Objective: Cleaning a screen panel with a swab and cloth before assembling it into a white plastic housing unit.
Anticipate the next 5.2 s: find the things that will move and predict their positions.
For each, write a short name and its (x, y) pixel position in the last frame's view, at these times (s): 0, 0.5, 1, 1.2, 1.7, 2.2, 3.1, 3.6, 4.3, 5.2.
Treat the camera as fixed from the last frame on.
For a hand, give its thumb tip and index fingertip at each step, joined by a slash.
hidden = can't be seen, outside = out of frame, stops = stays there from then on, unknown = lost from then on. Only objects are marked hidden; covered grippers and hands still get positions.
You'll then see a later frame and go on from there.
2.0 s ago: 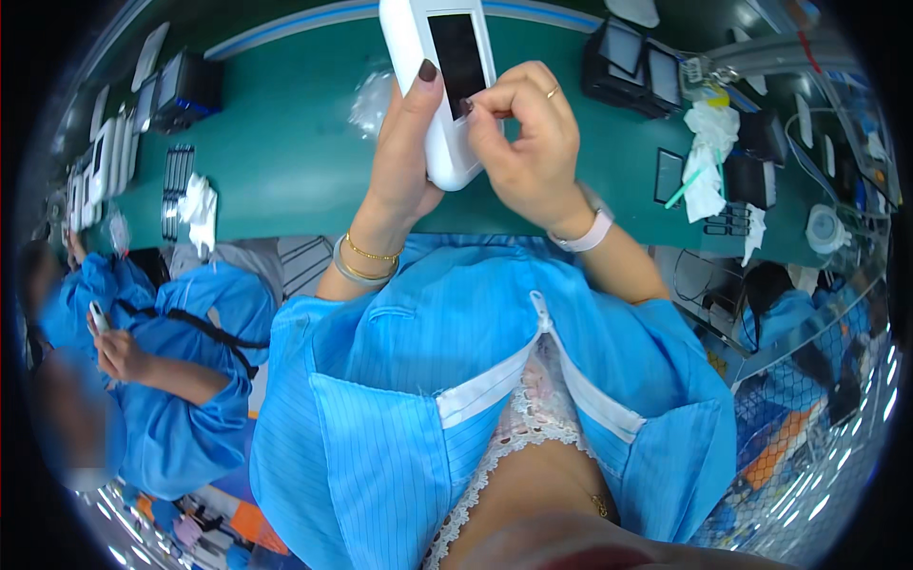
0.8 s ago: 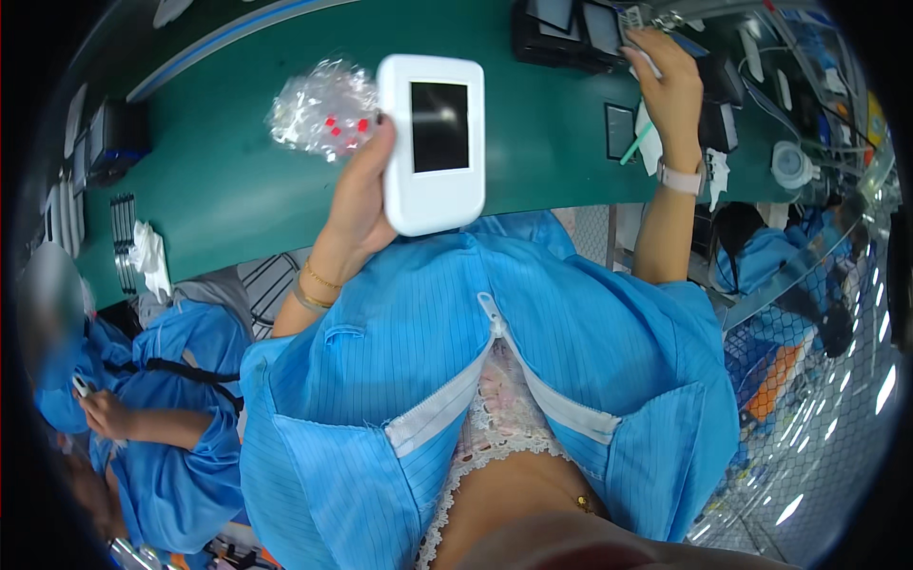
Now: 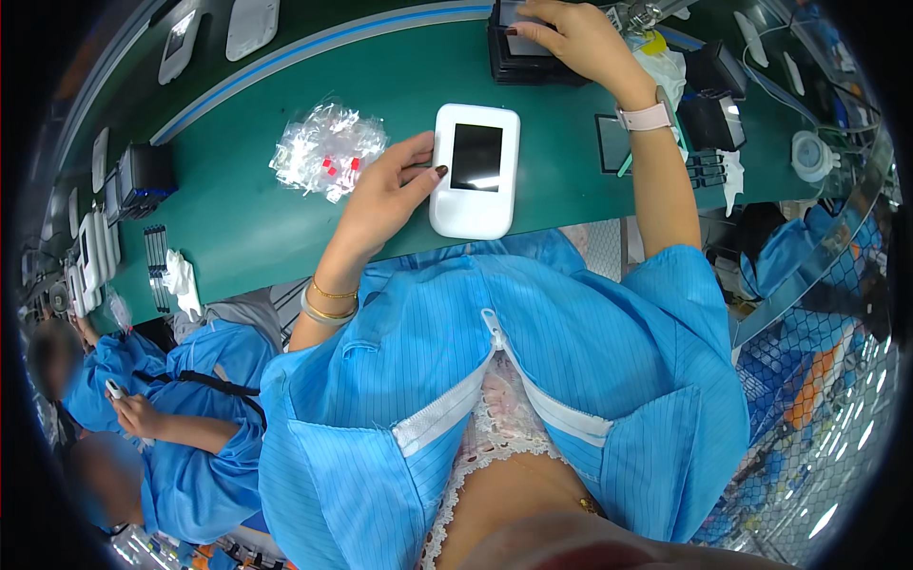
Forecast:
black-bordered clear screen panel: (525, 26) outside outside (649, 25) (678, 57) (498, 55) (414, 147) (420, 155) (392, 162) (381, 149)
clear backing film: hidden hidden hidden hidden hidden (496, 54) (420, 144) (425, 153) (397, 160) (377, 150)
left hand: (437, 172)/(436, 137) (537, 68)/(539, 41) outside (460, 21)/(489, 0) outside (487, 48)/(511, 50) (351, 142)/(378, 131) (372, 132)/(391, 140) (364, 142)/(374, 150) (362, 115)/(367, 127)
right hand: (522, 30)/(532, 19) (556, 20)/outside (650, 24)/(651, 4) (667, 49)/(669, 28) (685, 79)/(693, 60) (555, 98)/(530, 70) (416, 105)/(422, 98) (428, 134)/(423, 84) (421, 153)/(417, 112) (418, 166)/(401, 163)

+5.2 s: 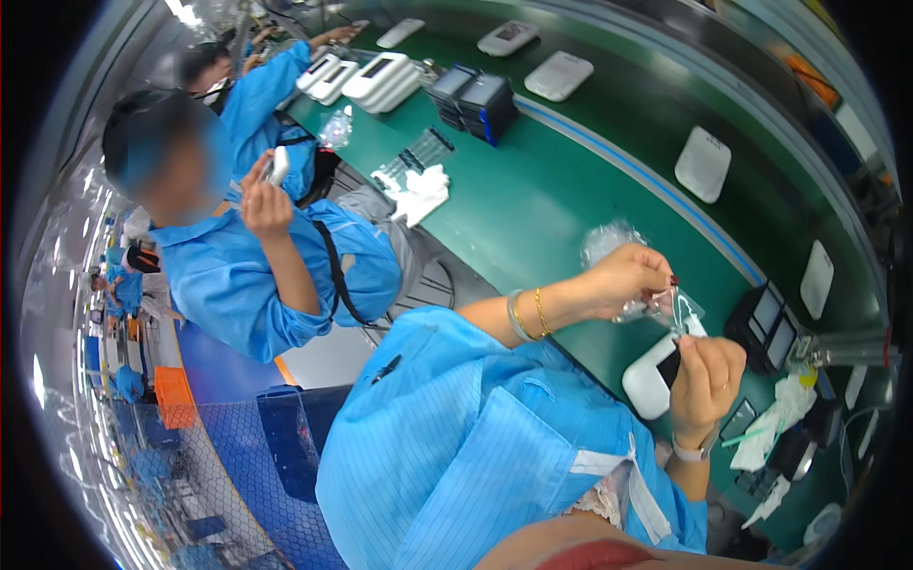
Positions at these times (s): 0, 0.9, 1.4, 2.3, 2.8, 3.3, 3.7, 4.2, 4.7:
white plastic housing with display: (658, 375) (658, 375) (664, 366) (658, 366) (680, 353) (654, 385) (649, 393) (653, 391) (647, 387)
black-bordered clear screen panel: (680, 319) (677, 357) (674, 360) (667, 360) (691, 348) (664, 383) stops
clear backing film: (652, 304) (619, 278) (618, 275) (618, 275) hidden hidden hidden hidden hidden
clear film with blue tab: hidden hidden hidden hidden (691, 348) (664, 383) (660, 388) (619, 440) (619, 433)
left hand: (669, 279)/(666, 289) (600, 335)/(625, 316) (610, 396)/(649, 379) (614, 397)/(653, 375) (658, 368)/(700, 279) (617, 400)/(680, 334) (617, 404)/(672, 329) (622, 406)/(674, 326) (615, 402)/(668, 330)
right hand: (680, 345)/(686, 339) (715, 356)/(714, 355) (708, 357)/(707, 354) (696, 353)/(697, 352) (728, 341)/(733, 337) (702, 372)/(714, 368) (655, 417)/(668, 410) (621, 499)/(630, 476) (617, 491)/(634, 478)

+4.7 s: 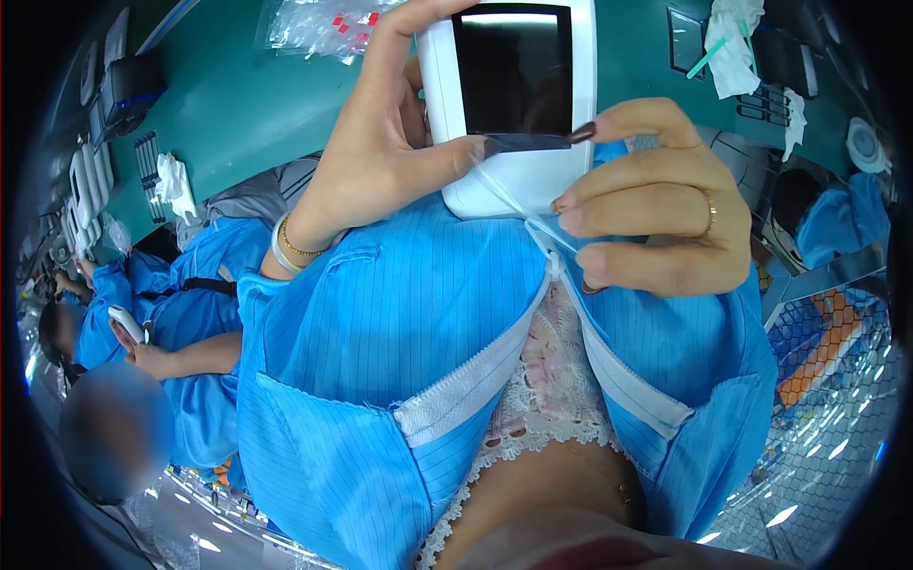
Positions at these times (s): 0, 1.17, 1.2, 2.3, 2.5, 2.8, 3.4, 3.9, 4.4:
white plastic housing with display: (511, 93) (531, 99) (530, 99) (533, 99) (545, 96) (547, 102) (565, 109) (552, 101) (544, 99)
black-bordered clear screen panel: (515, 77) (541, 78) (540, 78) (546, 75) (560, 76) (569, 80) (592, 93) (576, 83) (570, 79)
green swab with white tip: (706, 58) hidden hidden (783, 76) (811, 47) (769, 38) (616, 43) (599, 41) (563, 11)
clear film with blue tab: (521, 199) (538, 202) (537, 202) (541, 203) (551, 203) (556, 209) (575, 221) (563, 210) (554, 207)
left hand: (483, 152)/(459, 2) (503, 170)/outside (497, 170)/outside (485, 154)/outside (493, 170)/outside (500, 173)/outside (522, 179)/outside (509, 171)/outside (509, 169)/outside
right hand: (594, 277)/(599, 258) (629, 45)/outside (627, 45)/outside (774, 69)/(783, 69) (829, 80)/(817, 44) outside outside outside outside

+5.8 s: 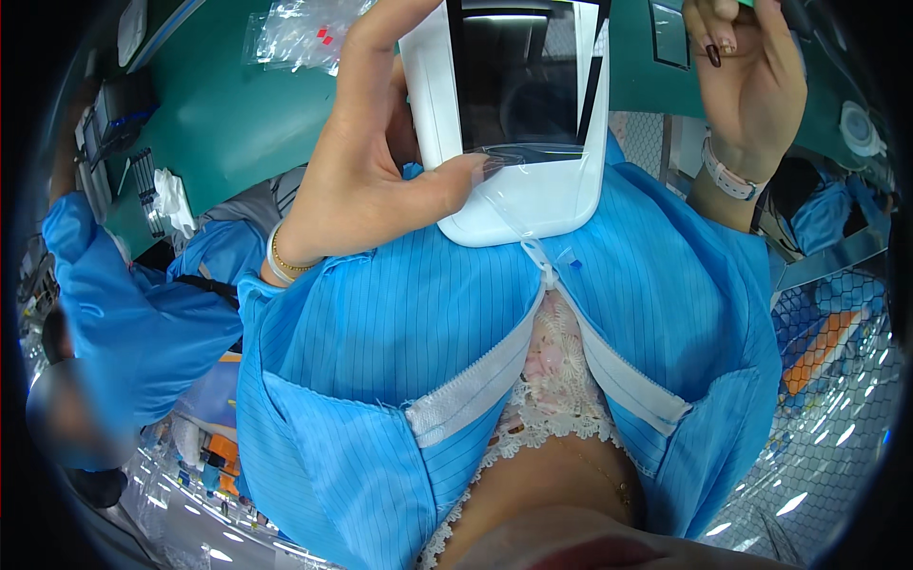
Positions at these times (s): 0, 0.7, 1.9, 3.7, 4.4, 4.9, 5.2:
white plastic housing with display: (511, 94) (479, 81) (494, 84) (506, 95) (499, 86) stops
black-bordered clear screen panel: (526, 74) (491, 62) (504, 65) (518, 76) (504, 70) (509, 71) (512, 71)
green swab with white tip: (745, 3) (567, 42) (750, 8) (653, 48) (631, 49) (649, 30) (730, 18)
clear film with blue tab: (525, 201) (494, 184) (511, 191) (521, 201) stops
left hand: (472, 175)/outside (443, 154)/outside (454, 158)/outside (473, 173)/outside (464, 160)/outside unknown
right hand: outside outside/(627, 1) (799, 23)/outside (766, 55)/(751, 63) (750, 48)/(698, 39) (762, 66)/(758, 69) (796, 52)/(754, 7)

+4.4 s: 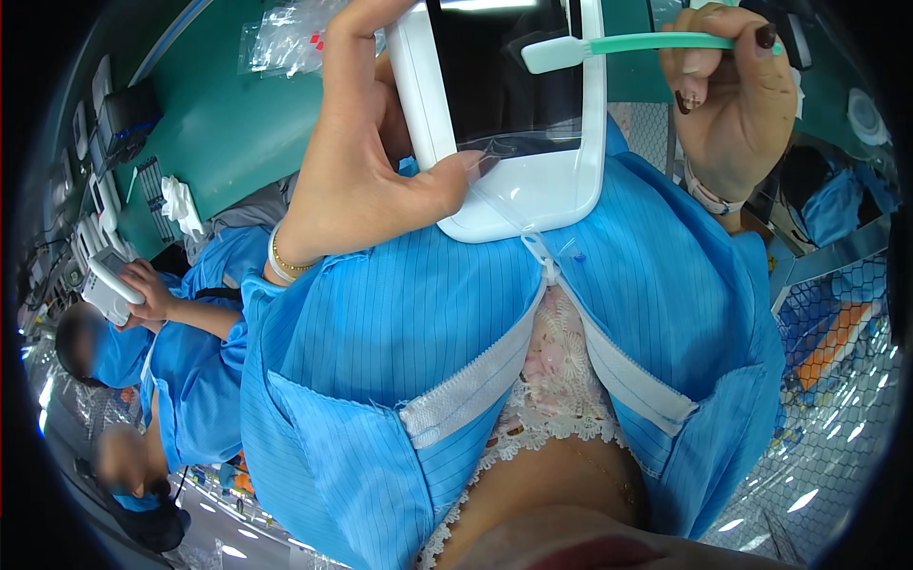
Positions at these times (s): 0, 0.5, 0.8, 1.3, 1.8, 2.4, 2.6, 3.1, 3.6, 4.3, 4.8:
black-bordered clear screen panel: (509, 68) (515, 69) (518, 69) (525, 69) (527, 71) (526, 75) (525, 75) (522, 75) (518, 77) (512, 71) (540, 72)
green swab with white tip: (642, 43) (660, 22) (743, 11) (603, 19) (622, 34) (621, 23) (610, 23) (673, 17) (704, 7) outside outside
right hand: (765, 42)/(711, 32) (777, 61)/(774, 65) (812, 48)/outside outside (702, 2)/(667, 12) (716, 2)/(674, 2) outside (746, 14)/(725, 11) (786, 32)/(764, 17) (754, 17)/(772, 17) outside

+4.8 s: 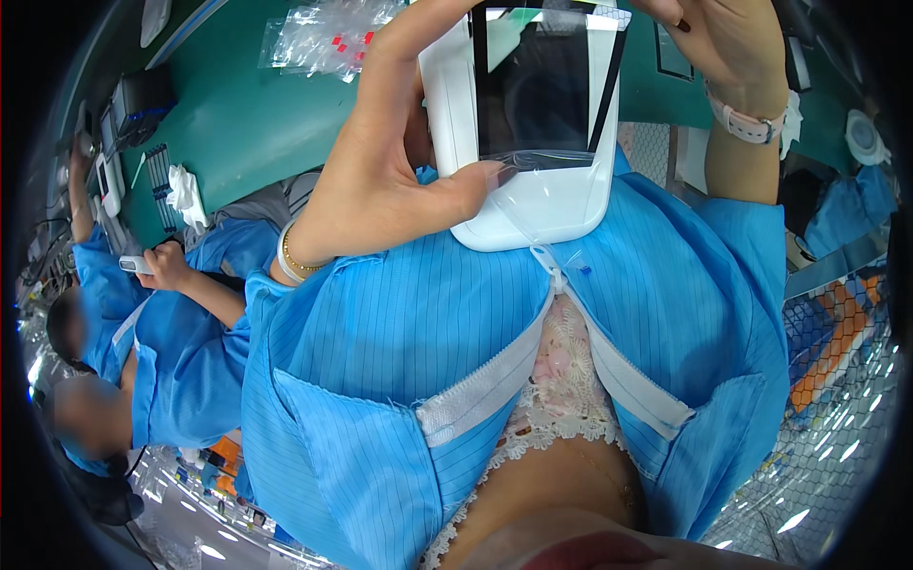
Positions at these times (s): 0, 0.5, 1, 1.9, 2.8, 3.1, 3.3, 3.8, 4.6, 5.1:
white plastic housing with display: (524, 105) (501, 107) (491, 108) (491, 107) (515, 109) (520, 108) (514, 108) (508, 109) stops
black-bordered clear screen panel: (546, 85) (525, 87) (515, 89) (515, 88) (538, 89) (543, 88) (537, 88) (529, 87) stops
green swab with white tip: (525, 17) (505, 31) (471, 24) (471, 22) (519, 22) (536, 24) (530, 33) (492, 15) (523, 32) (516, 27)
clear film with blue tab: (536, 208) (514, 211) (505, 211) (506, 210) (528, 214) (533, 214) (528, 213) (522, 212) stops
left hand: (487, 172)/outside (470, 176)/outside (462, 180)/(417, 2) (459, 182)/(421, 5) (478, 186)/(442, 3) (486, 183)/outside (479, 183)/outside (474, 187)/outside unknown

